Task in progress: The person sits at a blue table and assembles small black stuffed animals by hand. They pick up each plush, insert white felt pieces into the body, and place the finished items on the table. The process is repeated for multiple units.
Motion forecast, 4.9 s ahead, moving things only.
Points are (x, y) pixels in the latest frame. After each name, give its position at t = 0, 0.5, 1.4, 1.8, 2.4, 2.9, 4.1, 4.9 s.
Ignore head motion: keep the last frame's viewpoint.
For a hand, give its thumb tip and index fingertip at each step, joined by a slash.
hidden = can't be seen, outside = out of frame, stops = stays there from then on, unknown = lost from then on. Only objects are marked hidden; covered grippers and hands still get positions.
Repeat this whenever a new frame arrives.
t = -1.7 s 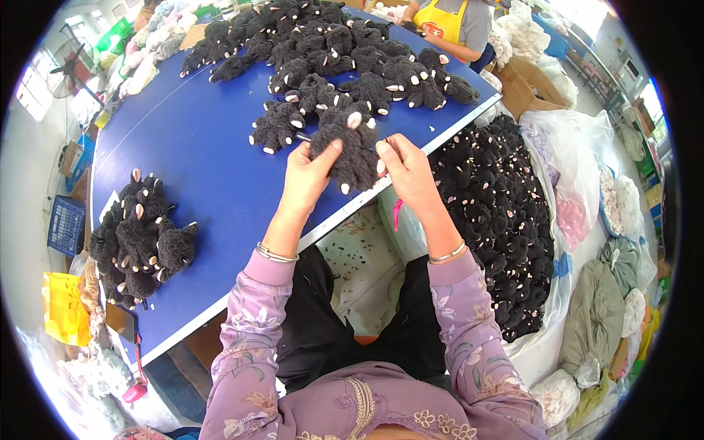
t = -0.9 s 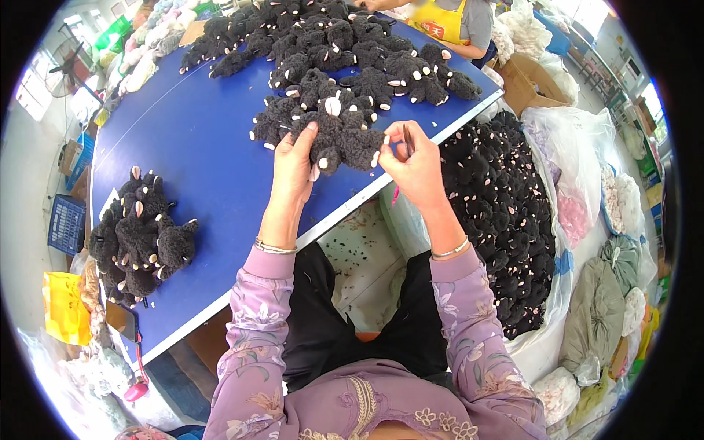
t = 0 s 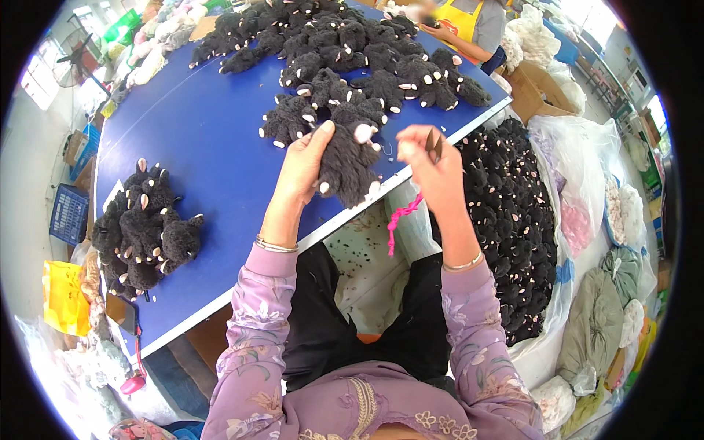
black plush lamb: (347, 165) (368, 159) (362, 135) (386, 163) (399, 163) (414, 179) (399, 231) (373, 235)
thread snips with pink cord: (433, 147) (427, 140) (422, 138) (419, 143) (440, 139) (456, 157) (444, 191) (422, 241)
left hand: (328, 123)/(343, 132) (324, 117)/(346, 129) (341, 132)/(343, 129) (373, 161)/(366, 153) (355, 203)/(356, 218) outside (393, 264)/(389, 229) (360, 251)/(376, 252)
right hand: (394, 151)/(396, 140) (407, 137)/(402, 141) (403, 135)/(398, 142) (399, 146)/(395, 146) (426, 132)/(412, 138) (442, 151)/(427, 153) (421, 194)/(407, 195) (390, 240)/(391, 244)

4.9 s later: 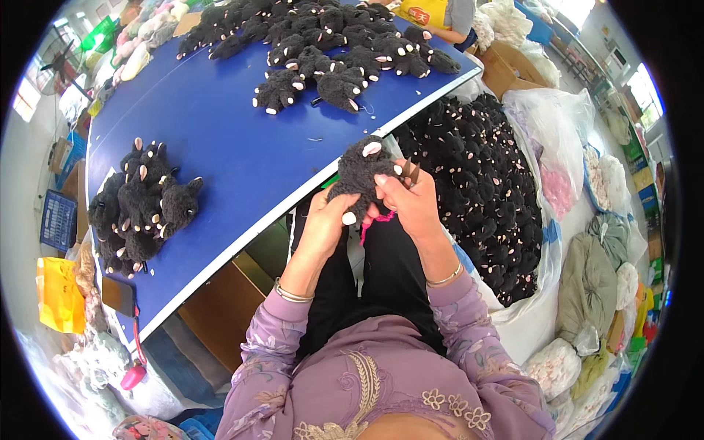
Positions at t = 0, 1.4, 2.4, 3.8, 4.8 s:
black plush lamb: (364, 174) (336, 167) (350, 179) (361, 151) (491, 95)
thread snips with pink cord: (409, 174) (388, 201) (418, 156) (404, 161) (475, 159)
left hand: (354, 191)/(368, 192) (330, 173)/(319, 160) (310, 184)/(309, 196) (336, 176)/(341, 168) (305, 125)/(313, 127)
right hand: (380, 176)/(381, 180) (370, 207)/(366, 196) (395, 155)/(388, 156) (379, 160)/(373, 154) (500, 130)/(485, 122)

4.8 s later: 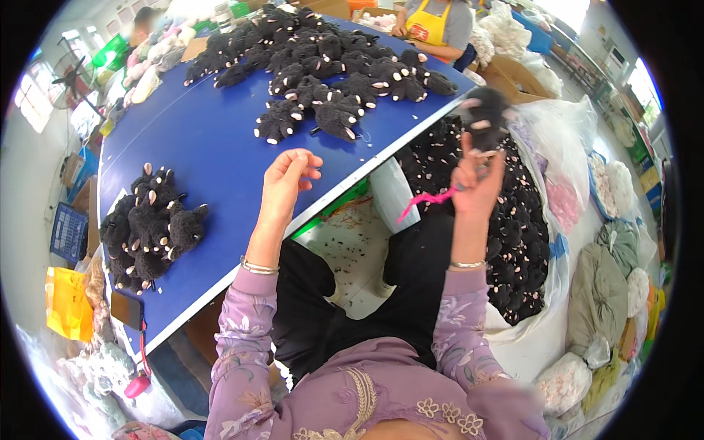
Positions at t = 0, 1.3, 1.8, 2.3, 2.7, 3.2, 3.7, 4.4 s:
black plush lamb: (338, 115) (349, 123) (315, 113) (329, 121) (334, 128) (338, 132) (339, 134) (345, 135)
thread snips with pink cord: (471, 181) (372, 131) (387, 131) (374, 143) (369, 140) (380, 133) (376, 138) (384, 130)
left hand: (303, 156)/(311, 157) (329, 129)/(330, 128) (291, 117)/(298, 120) (309, 120)/(315, 115) (311, 120)/(322, 117) (316, 121)/(326, 120) (320, 121)/(330, 119) (335, 123)/(328, 121)
right hand: (496, 150)/(480, 143) (359, 135)/(362, 130) (370, 125)/(366, 127) (354, 146)/(358, 139) (351, 146)/(347, 137) (357, 137)/(355, 130) (359, 141)/(368, 137) (362, 132)/(378, 140)

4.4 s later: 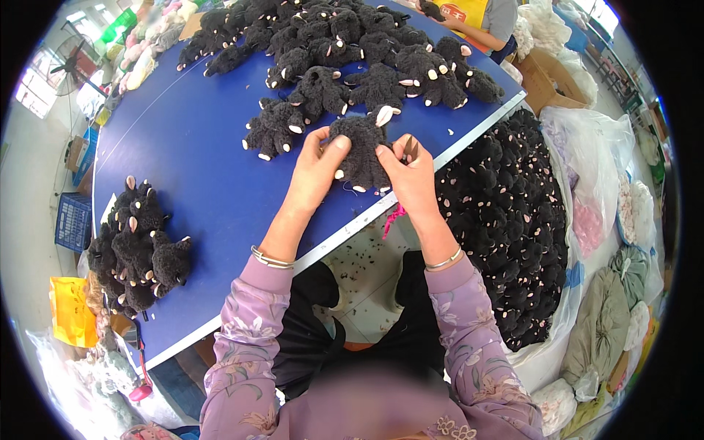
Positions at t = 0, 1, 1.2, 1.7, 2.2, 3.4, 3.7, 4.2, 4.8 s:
black plush lamb: (359, 151) (594, 231) hidden hidden hidden hidden hidden hidden hidden
black plush lamb: (273, 129) (300, 127) (318, 127) (353, 132) (364, 139) (372, 160) (378, 166) (358, 143) (353, 142)
thread snips with pink cord: (409, 150) (399, 145) (403, 141) (409, 144) (423, 133) (418, 143) (419, 138) (429, 141) (399, 163)
left hand: (344, 139)/(338, 129) (294, 149)/(280, 132) (310, 146)/(315, 137) (344, 146)/(348, 144) (346, 155)/(347, 146) (345, 144)/(354, 154) (367, 174)/(364, 179) (346, 155)/(354, 150) (356, 165)/(358, 148)
right hand: (380, 150)/(401, 163) (381, 146)/(371, 146) (387, 136)/(374, 137) (384, 144)/(388, 152) (400, 130)/(391, 126) (391, 143)/(391, 144) (393, 139)/(391, 136) (406, 128)/(407, 134) (371, 167)/(373, 149)

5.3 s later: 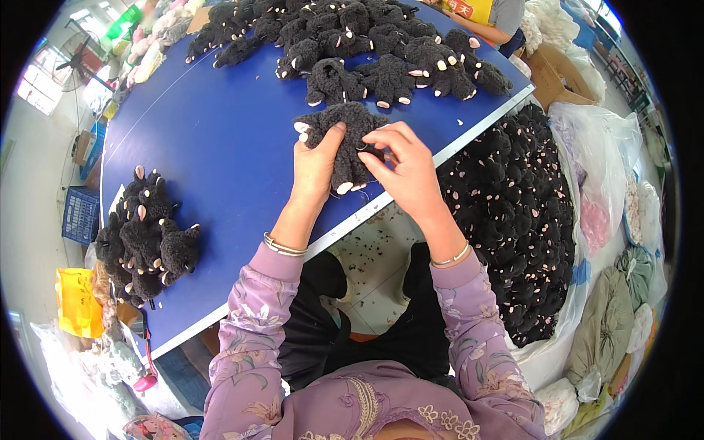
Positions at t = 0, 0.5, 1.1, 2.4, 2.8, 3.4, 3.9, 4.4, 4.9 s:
black plush lamb: (345, 141) (341, 138) (341, 136) (348, 136) (498, 100) hidden hidden hidden hidden
black plush lamb: (333, 82) (333, 82) (333, 82) (333, 82) (333, 82) (341, 77) (328, 108) (368, 145) (357, 148)
thread snips with pink cord: (384, 155) (402, 154) (365, 151) (447, 122) (481, 150) (419, 121) (420, 123) (404, 124) (409, 120)
left hand: (341, 126)/(346, 120) (333, 122)/(338, 121) (332, 120)/(336, 115) (344, 122)/(350, 118) (327, 115)/(330, 110) (342, 118)/(336, 96) (319, 110)/(310, 104) (352, 150)/(360, 133) (332, 138)/(345, 128)
right hand: (367, 155)/(373, 144) (395, 136)/(388, 150) (363, 154)/(374, 163) (419, 132)/(411, 128) (500, 117)/(468, 97) (401, 118)/(392, 123) (403, 118)/(394, 121) (376, 128)/(372, 122) (388, 123)/(377, 124)

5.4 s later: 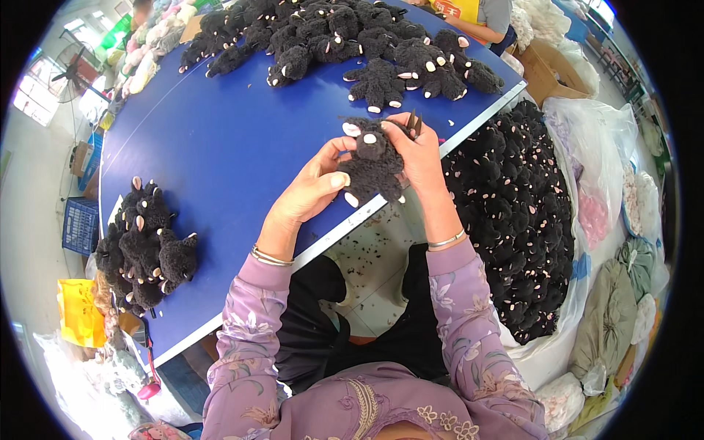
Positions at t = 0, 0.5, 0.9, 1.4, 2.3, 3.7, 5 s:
black plush lamb: (372, 162) (373, 172) (187, 166) (322, 152) (335, 146) (190, 155) (172, 156)
black plush lamb: (375, 85) (375, 85) (375, 85) (375, 85) (375, 85) (375, 85) (323, 152)
thread snips with pink cord: (412, 125) (409, 125) (422, 120) (372, 154) (409, 124) (436, 118) (350, 140)
left hand: (349, 174)/(358, 144) (374, 186)/(372, 154) (190, 176)/(182, 167) (313, 161)/(304, 144) (319, 168)/(308, 161) (233, 162)/(243, 152) (168, 161)/(166, 146)
right hand: (382, 126)/(382, 127) (379, 125)/(379, 127) (403, 112)/(393, 115) (350, 155)/(350, 142) (390, 120)/(377, 125) (413, 107)/(404, 110) (349, 150)/(344, 129)

